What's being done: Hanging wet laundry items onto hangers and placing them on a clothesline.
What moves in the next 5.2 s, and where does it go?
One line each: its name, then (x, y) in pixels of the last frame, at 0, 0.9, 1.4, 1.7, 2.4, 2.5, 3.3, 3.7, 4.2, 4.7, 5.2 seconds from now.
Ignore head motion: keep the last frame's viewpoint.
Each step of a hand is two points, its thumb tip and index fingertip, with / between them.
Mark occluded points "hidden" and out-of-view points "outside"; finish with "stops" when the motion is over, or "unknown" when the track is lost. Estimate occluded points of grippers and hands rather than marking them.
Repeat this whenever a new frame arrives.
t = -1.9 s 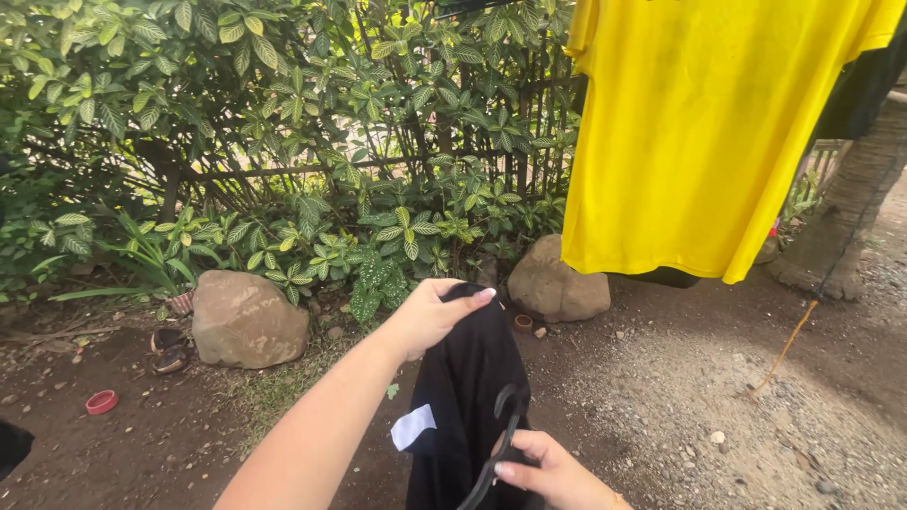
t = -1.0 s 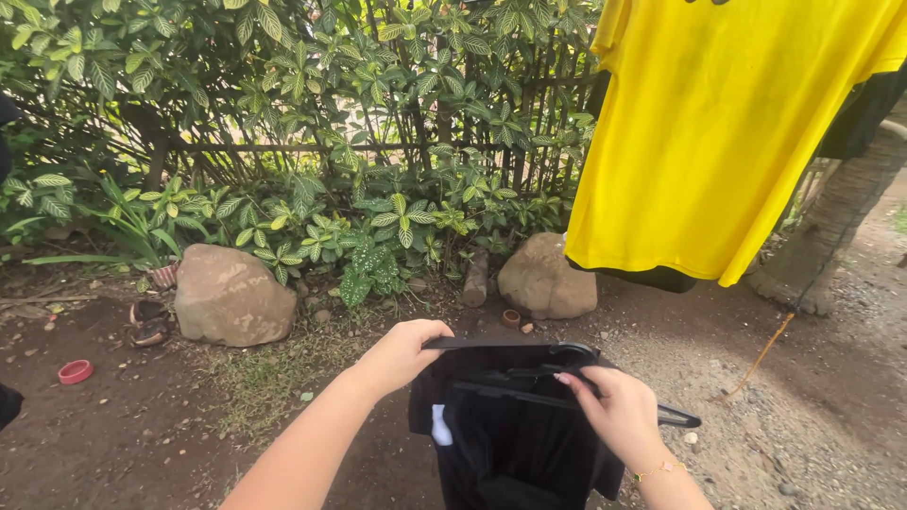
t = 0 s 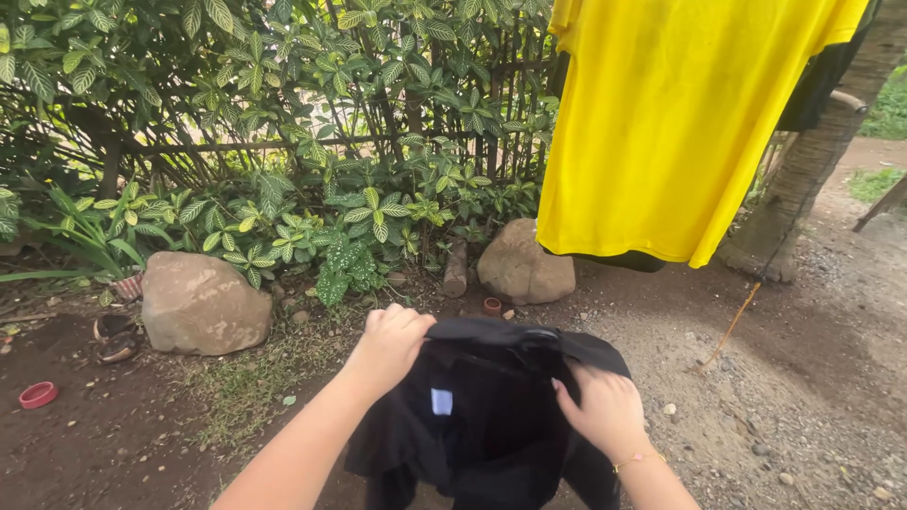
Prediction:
black trousers: (489, 418) (451, 421) (450, 435) (437, 441) (331, 365) (312, 348) outside hidden hidden hidden hidden
black plastic hanger: (527, 361) (450, 344) (453, 321) (447, 312) (330, 302) (298, 287) outside hidden hidden hidden hidden
left hand: (425, 342)/(433, 323) (432, 348)/(434, 302) (440, 358)/(452, 335) (433, 361)/(427, 330) (368, 412)/(341, 362) (344, 398)/(309, 351) outside outside unknown
right hand: (558, 383)/(569, 361) (496, 374)/(492, 347) (490, 370)/(486, 349) (463, 364)/(464, 351) (357, 354)/(366, 334) (323, 336)/(321, 319) outside outside unknown

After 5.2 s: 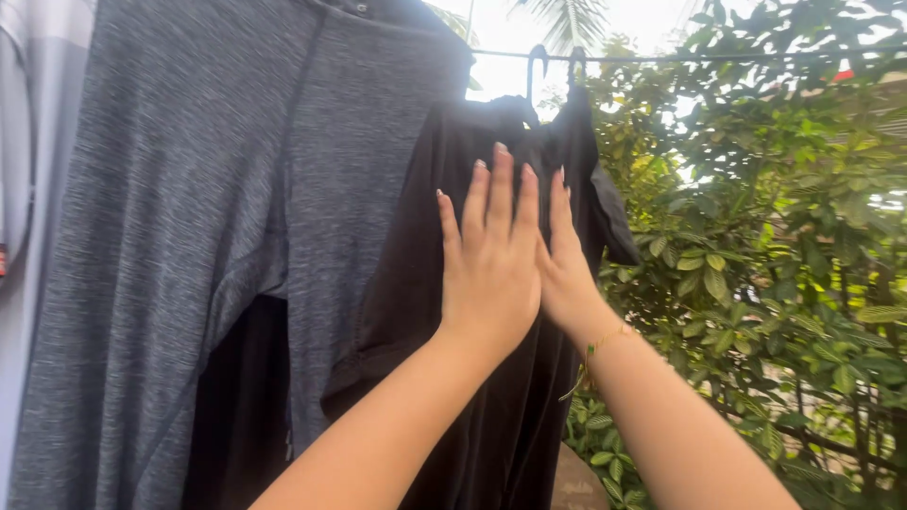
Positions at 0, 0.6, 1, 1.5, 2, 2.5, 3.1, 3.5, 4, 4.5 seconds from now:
left hand: (523, 240)/(520, 173) (632, 465)/(621, 370) outside outside unknown
right hand: (521, 230)/(554, 172) (633, 435)/(659, 363) outside outside unknown

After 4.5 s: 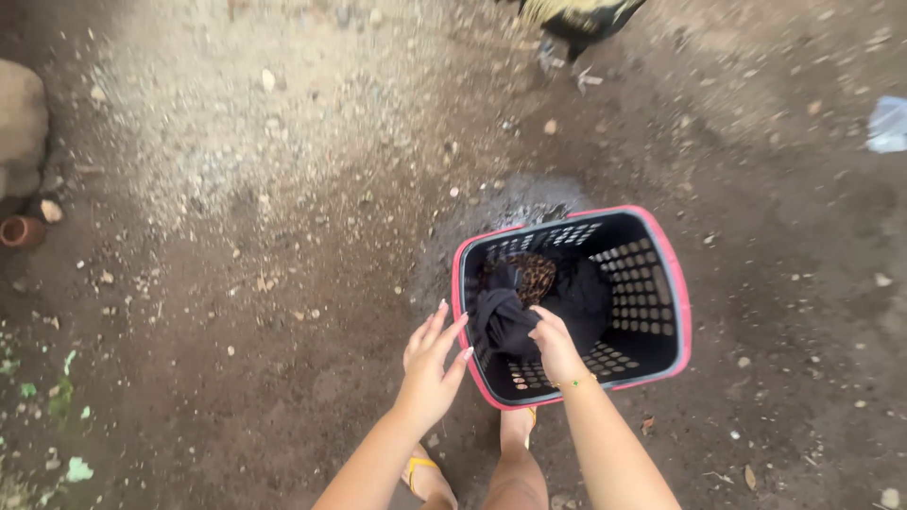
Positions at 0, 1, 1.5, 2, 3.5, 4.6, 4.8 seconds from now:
dark navy T-shirt: (503, 323) (438, 487) (271, 476) outside outside outside outside
left hand: (468, 353)/(462, 316) (377, 487)/(376, 449) unknown
right hand: (532, 332)/(521, 322) (473, 348)/(439, 329) (429, 411)/(426, 361) outside outside outside outside

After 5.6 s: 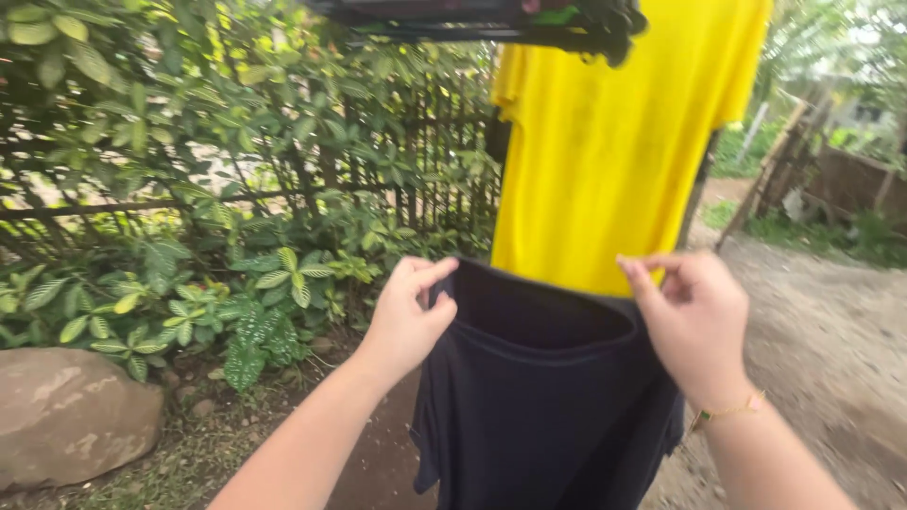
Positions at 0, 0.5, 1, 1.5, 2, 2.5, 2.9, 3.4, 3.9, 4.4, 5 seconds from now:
dark navy T-shirt: (546, 411) (492, 275) (450, 230) (434, 210) (422, 254) (439, 359) (456, 415) (508, 452) (538, 464) (545, 475) (556, 489)
black plastic hanger: hidden outside outside outside outside (404, 233) (473, 320) (579, 373) (588, 419) (584, 425) (577, 436)
left hand: (448, 300)/(455, 263) (361, 137)/(354, 90) (336, 81)/(325, 25) (311, 95)/(300, 51) (300, 150)/(304, 112) (385, 235)/(400, 234) (471, 327)/(484, 329) (500, 331)/(537, 369) (527, 346)/(535, 340) (505, 363)/(511, 360) (549, 420)/(558, 407)
right hand: (629, 267)/(646, 268) outside outside outside (504, 68)/(511, 72) (519, 300)/(517, 289) (530, 385)/(525, 358) (610, 407)/(609, 395) (624, 462)/(616, 450) (643, 463)/(637, 451) (614, 471)/(597, 451)

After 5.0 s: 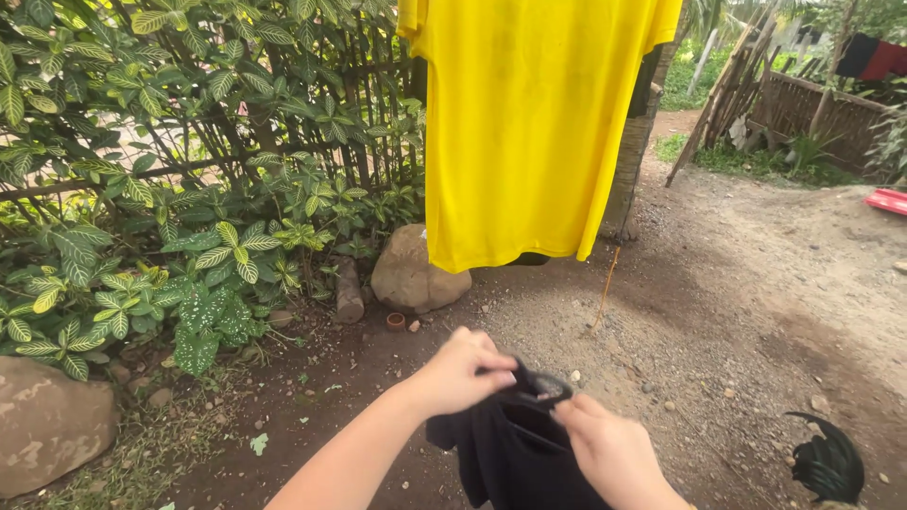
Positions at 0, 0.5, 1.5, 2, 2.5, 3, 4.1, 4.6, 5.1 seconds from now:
dark navy T-shirt: (517, 453) (530, 473) (523, 467) (530, 463) (531, 470) (549, 483) outside outside hidden
black plastic hanger: (536, 397) (533, 397) (524, 378) (534, 377) (541, 396) (546, 383) (393, 311) (57, 160) hidden
left hand: (506, 384)/(515, 368) (471, 389)/(477, 380) (436, 371)/(446, 360) (422, 349)/(423, 349) (474, 387)/(482, 373) (474, 378)/(475, 363) (373, 336)/(335, 293) (251, 267)/(186, 184) outside
right hand: (575, 427)/(557, 408) (598, 437)/(592, 410) (611, 408)/(608, 396) (621, 413)/(619, 396) (596, 424)/(589, 397) (645, 430)/(630, 400) (523, 358)/(524, 334) (297, 236)/(314, 205) outside

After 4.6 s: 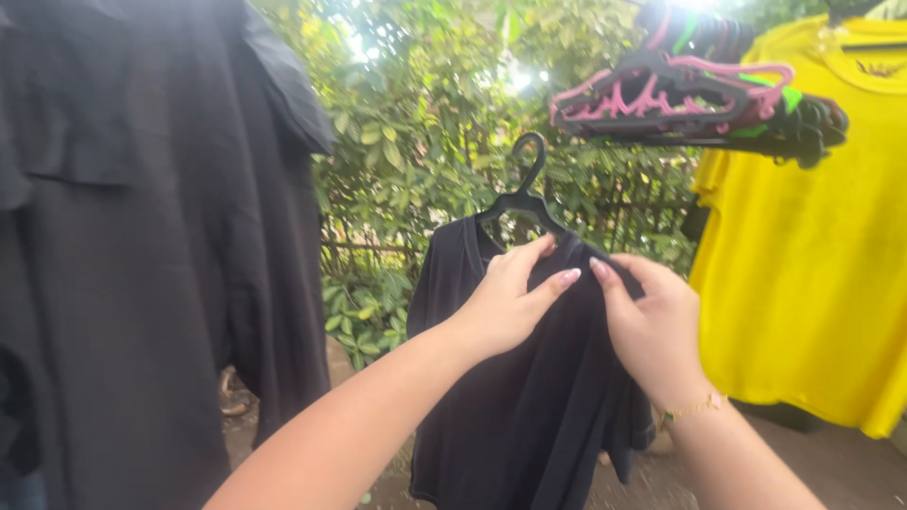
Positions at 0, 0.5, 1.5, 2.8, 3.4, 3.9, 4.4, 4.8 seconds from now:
dark navy T-shirt: (531, 375) (448, 290) (300, 217) (180, 198) (180, 198) (180, 198) hidden hidden
black plastic hanger: (519, 215) (462, 79) outside hidden hidden hidden hidden hidden
left hand: (568, 278)/(548, 237) (513, 148)/(501, 98) (401, 134)/(360, 43) (329, 286)/(346, 225) (497, 409)/(458, 339) outside/(648, 452) outside outside
right hand: (598, 267)/(608, 257) (541, 103)/(555, 97) outside (359, 232)/(368, 180) (512, 387)/(523, 334) outside/(725, 478) outside outside

